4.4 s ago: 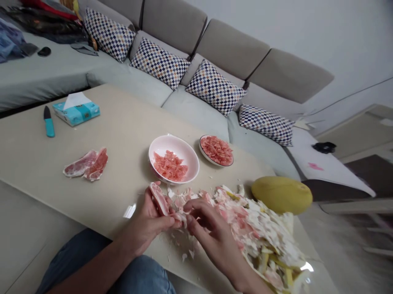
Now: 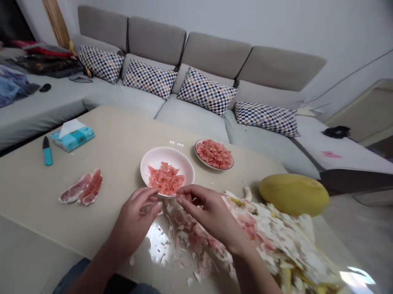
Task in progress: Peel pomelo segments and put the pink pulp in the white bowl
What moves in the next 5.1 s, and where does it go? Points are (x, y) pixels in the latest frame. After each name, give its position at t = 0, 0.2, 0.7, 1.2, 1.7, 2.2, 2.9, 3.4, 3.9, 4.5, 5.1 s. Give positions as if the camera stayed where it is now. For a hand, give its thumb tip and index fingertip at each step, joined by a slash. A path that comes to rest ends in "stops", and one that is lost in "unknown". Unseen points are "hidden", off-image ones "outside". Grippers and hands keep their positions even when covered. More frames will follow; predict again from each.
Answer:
pink pomelo segment: (152, 211) (153, 210) (153, 210) (153, 210) (153, 210) (153, 210) (153, 210) (153, 210) (155, 203) (157, 194) (150, 200)
chunk of pink pulp: (186, 197) (175, 174) (175, 171) (173, 172) (172, 174) (172, 172) (175, 176) hidden hidden hidden hidden
left hand: (158, 202)/(161, 190) (179, 174)/(177, 166) (174, 170)/(176, 163) (170, 174)/(167, 166) (173, 177)/(168, 170) (169, 173)/(172, 168) (172, 178)/(174, 179) (164, 175)/(166, 167) unknown
right hand: (180, 198)/(176, 198) (181, 176)/(175, 172) (182, 173)/(172, 162) (173, 177)/(171, 161) (174, 173)/(170, 174) (177, 170)/(173, 170) (171, 180)/(173, 179) (180, 174)/(177, 171) (192, 172)/(186, 171) (179, 218)/(175, 187) (156, 241)/(158, 220)

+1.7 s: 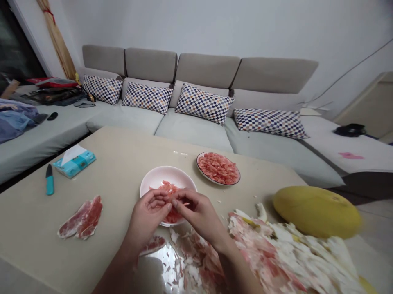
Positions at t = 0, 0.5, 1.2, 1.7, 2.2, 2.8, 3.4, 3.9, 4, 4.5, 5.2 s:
pink pomelo segment: (152, 245) (152, 245) (152, 245) (152, 245) (153, 239) (153, 230) (145, 238) (148, 238) (146, 237) (145, 238) (146, 243)
left hand: (172, 204)/(166, 195) (168, 199)/(171, 192) (171, 205)/(173, 205) (163, 201)/(165, 191) unknown
right hand: (172, 200)/(169, 201) (176, 197)/(172, 195) (170, 208)/(172, 206) (180, 199)/(177, 195) (191, 197)/(185, 197) (177, 263)/(171, 223) outside/(155, 264) (164, 239)/(164, 253) (164, 238)/(165, 252) (165, 237)/(165, 249) (167, 247)/(158, 254)

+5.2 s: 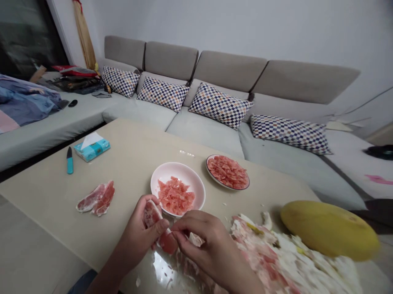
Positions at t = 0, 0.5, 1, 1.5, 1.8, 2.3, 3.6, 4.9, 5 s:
pink pomelo segment: (159, 225) (156, 228) (154, 227) (158, 221) (157, 222) (152, 220) (145, 216) (135, 209) (136, 209)
left hand: (168, 217)/(159, 206) (169, 228)/(157, 218) (159, 231)/(148, 215) (170, 225)/(149, 190) (171, 228)/(147, 190) (170, 231)/(144, 196) (156, 215)/(145, 196) (147, 201)/(133, 191) (148, 202)/(134, 191)
right hand: (176, 232)/(169, 237) (175, 240)/(171, 246) (170, 223)/(177, 230) (176, 225)/(176, 229) (170, 225)/(170, 233) (179, 212)/(180, 223) (179, 215)/(175, 216) (166, 226)/(160, 230) (168, 225)/(163, 231)

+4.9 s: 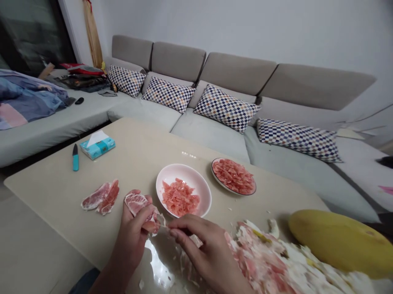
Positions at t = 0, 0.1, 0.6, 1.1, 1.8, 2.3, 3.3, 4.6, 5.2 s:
pink pomelo segment: (141, 210) (142, 210) (143, 210) (141, 208) (156, 227) (157, 227) (156, 223) (148, 226) (153, 217)
thin pomelo membrane strip: (161, 220) (163, 222) (167, 219) (175, 210) hidden hidden hidden hidden hidden
left hand: (154, 203)/(138, 191) (155, 204)/(139, 192) (157, 204)/(141, 191) (154, 202)/(142, 190) (177, 225)/(166, 211) (176, 226)/(166, 212) (166, 207)/(166, 206) (157, 201)/(162, 205) (156, 203)/(154, 199)
right hand: (174, 229)/(167, 233) (175, 229)/(170, 234) (179, 222)/(173, 228) (193, 211)/(187, 212) (181, 225)/(178, 229) (185, 227)/(179, 230) (183, 209)/(180, 215) (195, 252)/(190, 262) (163, 240)/(160, 225)

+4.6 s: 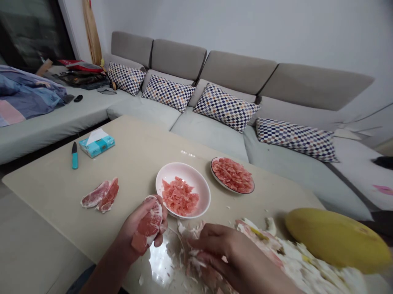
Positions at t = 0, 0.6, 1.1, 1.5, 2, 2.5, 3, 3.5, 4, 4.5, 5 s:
pink pomelo segment: (148, 224) (153, 215) (156, 215) (146, 210) (152, 226) (158, 244) stops
chunk of pink pulp: hidden hidden (172, 228) (183, 224) (185, 217) (179, 214) (187, 202) (186, 199) (183, 198) (183, 198) (183, 194)
left hand: (157, 199)/(162, 203) (156, 201)/(154, 197) (155, 200)/(154, 194) (148, 194)/(150, 192) (156, 224)/(157, 227) (176, 216)/(173, 201) (189, 201)/(186, 199) (184, 196)/(180, 193) (181, 192)/(178, 191) (182, 192)/(180, 191) (173, 185)/(173, 184)
right hand: (194, 248)/(190, 259) (163, 237)/(160, 223) (170, 240)/(167, 239) (176, 223)/(176, 223) (175, 220)/(178, 217) (177, 217)/(179, 213) (188, 203)/(186, 201) (192, 197)/(187, 196) (189, 193)/(183, 192) (192, 194)/(184, 191) (194, 190)/(186, 186)

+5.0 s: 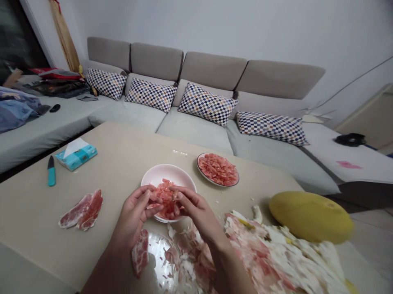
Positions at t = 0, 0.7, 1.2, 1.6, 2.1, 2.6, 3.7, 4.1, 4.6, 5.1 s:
chunk of pink pulp: (166, 198) (168, 206) (166, 205) (169, 204) (167, 204) (167, 202) (164, 204) (165, 210) hidden hidden
left hand: (153, 190)/(155, 189) (167, 202)/(168, 203) (168, 201)/(166, 198) (167, 203)/(166, 201) (161, 203)/(163, 203) (161, 206)/(167, 205) (163, 202)/(164, 204) (161, 207)/(162, 207) (181, 241)/(190, 240) (170, 207)/(184, 215)
right hand: (175, 193)/(168, 189) (171, 198)/(169, 203) (167, 201)/(165, 206) (171, 198)/(170, 201) (170, 198)/(169, 201) (169, 197)/(170, 203) (166, 203)/(162, 203) (169, 209)/(166, 212) (189, 193)/(181, 190) (185, 199)/(180, 199)

